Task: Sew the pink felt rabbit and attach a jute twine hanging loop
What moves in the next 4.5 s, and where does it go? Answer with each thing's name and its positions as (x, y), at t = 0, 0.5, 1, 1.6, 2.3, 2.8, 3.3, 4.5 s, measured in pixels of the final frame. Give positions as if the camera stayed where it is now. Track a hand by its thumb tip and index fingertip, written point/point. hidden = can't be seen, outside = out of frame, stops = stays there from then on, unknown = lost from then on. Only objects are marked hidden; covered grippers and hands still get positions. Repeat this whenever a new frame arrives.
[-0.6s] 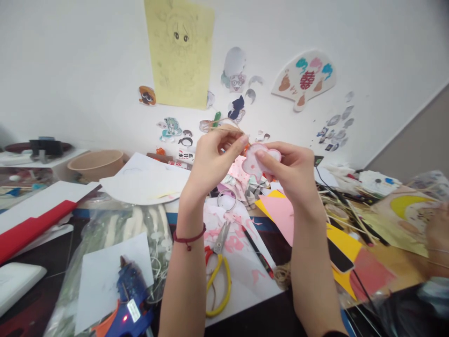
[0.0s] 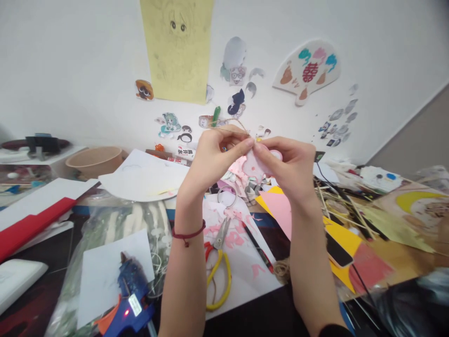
pink felt rabbit: (258, 164) (256, 168) (284, 184) (241, 266) (239, 271) (238, 277) (239, 278) (241, 282)
length of jute twine: (234, 124) (228, 136) (248, 135) (220, 272) (216, 270) (215, 276) (218, 280) hidden
left hand: (266, 139)/(256, 149) (263, 141)/(252, 147) (293, 139)/(286, 149) (234, 259)/(235, 262) (231, 257)/(232, 258) (230, 259)/(232, 259) (232, 260)/(232, 258) (237, 265)/(235, 262)
right hand: (255, 146)/(251, 150) (253, 151)/(251, 155) (287, 160)/(276, 161) (242, 246)/(234, 243) (242, 258)/(236, 252) (239, 263)/(235, 258) (241, 263)/(238, 263) (243, 262)/(241, 263)

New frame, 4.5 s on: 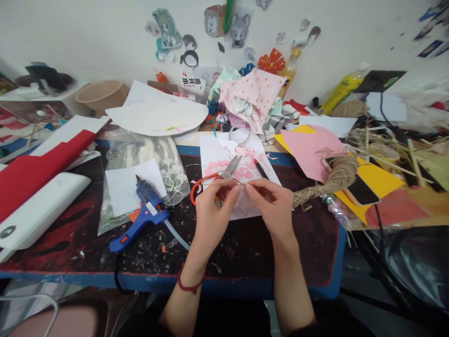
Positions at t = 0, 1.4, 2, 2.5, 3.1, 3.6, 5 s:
pink felt rabbit: (243, 201) (226, 246) (225, 202) (224, 202) (231, 205) (267, 206) hidden
left hand: (239, 188)/(238, 186) (240, 227)/(236, 233) (233, 215)/(221, 193) (235, 211)/(224, 218) (240, 219)/(219, 231) (262, 218)/(250, 215) unknown
right hand: (246, 187)/(245, 188) (243, 235)/(241, 230) (243, 212)/(246, 213) (240, 214)/(241, 215) (242, 219)/(241, 214) (275, 222)/(279, 224) outside

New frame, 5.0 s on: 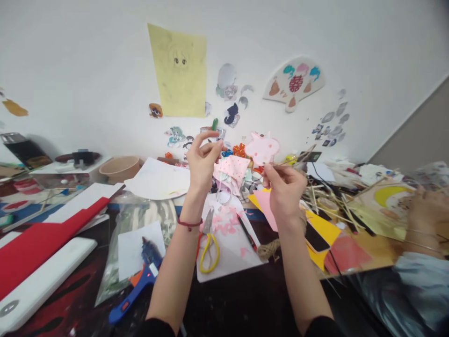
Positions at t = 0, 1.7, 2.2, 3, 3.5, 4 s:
pink felt rabbit: (262, 149) (276, 142) (277, 141) (269, 130) (248, 131) (250, 131)
length of jute twine: (284, 171) (294, 196) (293, 196) (288, 169) (277, 160) (277, 165)
thin metal wire: hidden (207, 194) (211, 195) (222, 111) (196, 83) (202, 76)
left hand: (224, 141)/(219, 136) (237, 171)/(249, 169) (239, 172)/(248, 173) (244, 140)/(242, 160) stops
right hand: (265, 164)/(266, 169) (258, 163)/(255, 184) (257, 163)/(259, 166) (261, 152)/(259, 165) (253, 152)/(251, 155) (248, 163)/(247, 173)

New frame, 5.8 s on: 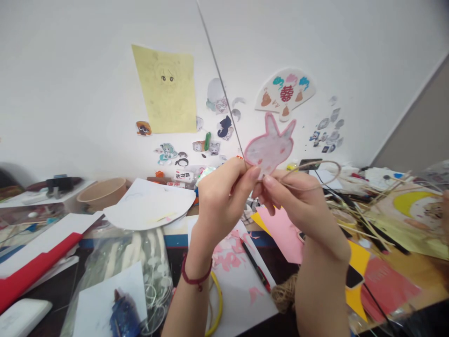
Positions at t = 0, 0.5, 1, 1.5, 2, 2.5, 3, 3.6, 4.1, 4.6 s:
pink felt rabbit: (269, 149) (270, 149) (270, 148) (288, 138) (284, 140) (285, 141) (279, 138) (278, 139) (276, 139) (270, 139)
length of jute twine: (312, 173) (317, 177) (326, 176) (344, 186) (340, 191) (337, 195) (338, 179) (334, 184) (330, 186) (331, 180)
thin metal wire: (222, 82) (223, 83) (213, 101) (170, 218) (178, 225) (205, 250) (202, 247) (209, 250) (193, 250) (178, 244)
left hand: (261, 168)/(253, 188) (263, 168)/(255, 188) (259, 168)/(252, 186) (245, 179)/(253, 179) (253, 183)/(258, 178) (266, 190)/(263, 176) (259, 191)/(260, 177) (263, 190)/(257, 179) (253, 187)/(258, 177) (252, 186)/(257, 178)
right hand: (262, 179)/(259, 204) (263, 176)/(264, 186) (268, 174)/(272, 181) (278, 166)/(281, 173) (274, 168)/(278, 174) (269, 168)/(275, 173) (269, 167)/(274, 171) (269, 169)/(274, 171) (265, 169)/(269, 171) (265, 167)/(272, 174)

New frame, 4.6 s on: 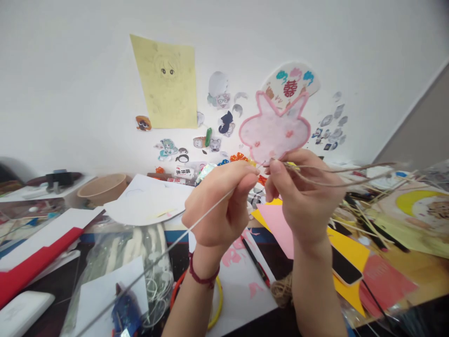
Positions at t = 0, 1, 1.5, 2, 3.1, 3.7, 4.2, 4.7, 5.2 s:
pink felt rabbit: (275, 133) (277, 135) (277, 136) (282, 136) (278, 142) stops
length of jute twine: (340, 176) (340, 191) (336, 195) (341, 199) (336, 202) (342, 201) (337, 196) (341, 196) (336, 200)
thin metal wire: (179, 241) (213, 243) (216, 252) (218, 253) (217, 256) (223, 257) (211, 253) (233, 256) (233, 255)
left hand: (257, 181)/(262, 173) (265, 167)/(268, 177) (266, 164)/(270, 175) (269, 166)/(275, 173) (266, 166)/(267, 172) (271, 167)/(271, 180) (264, 166)/(270, 174) (267, 168)/(274, 182) (266, 167)/(274, 190)

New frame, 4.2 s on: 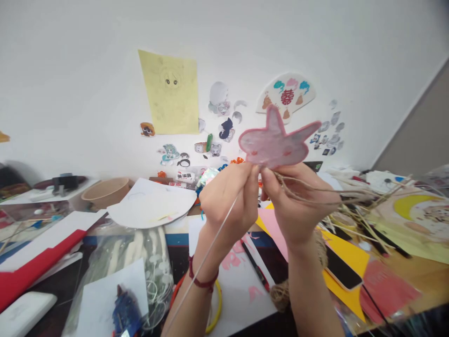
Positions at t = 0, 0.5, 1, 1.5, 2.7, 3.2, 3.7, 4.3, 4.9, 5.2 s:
pink felt rabbit: (274, 146) (271, 148) (272, 147) (276, 145) (286, 140) (275, 142) (273, 142) (265, 151) (269, 151) (300, 142)
length of jute twine: (323, 197) (325, 197) (321, 200) (320, 191) (339, 175) (337, 176) (334, 175) (321, 182) (324, 179) (344, 192)
thin metal wire: (210, 247) (230, 251) (230, 250) (227, 250) (201, 249) (179, 249) (180, 228) (181, 205) (176, 225) (177, 245)
left hand: (257, 169)/(263, 177) (261, 172)/(268, 184) (260, 170)/(268, 192) (257, 169)/(264, 178) (254, 173)/(261, 189) (237, 179)/(245, 198) unknown
right hand: (263, 171)/(263, 174) (266, 172)/(266, 175) (266, 172)/(265, 175) (264, 172)/(265, 176) (272, 170)/(278, 173) (270, 171)/(275, 177) (268, 171)/(275, 175) (255, 178)/(259, 180) (258, 177)/(262, 180) (272, 170)/(276, 174)

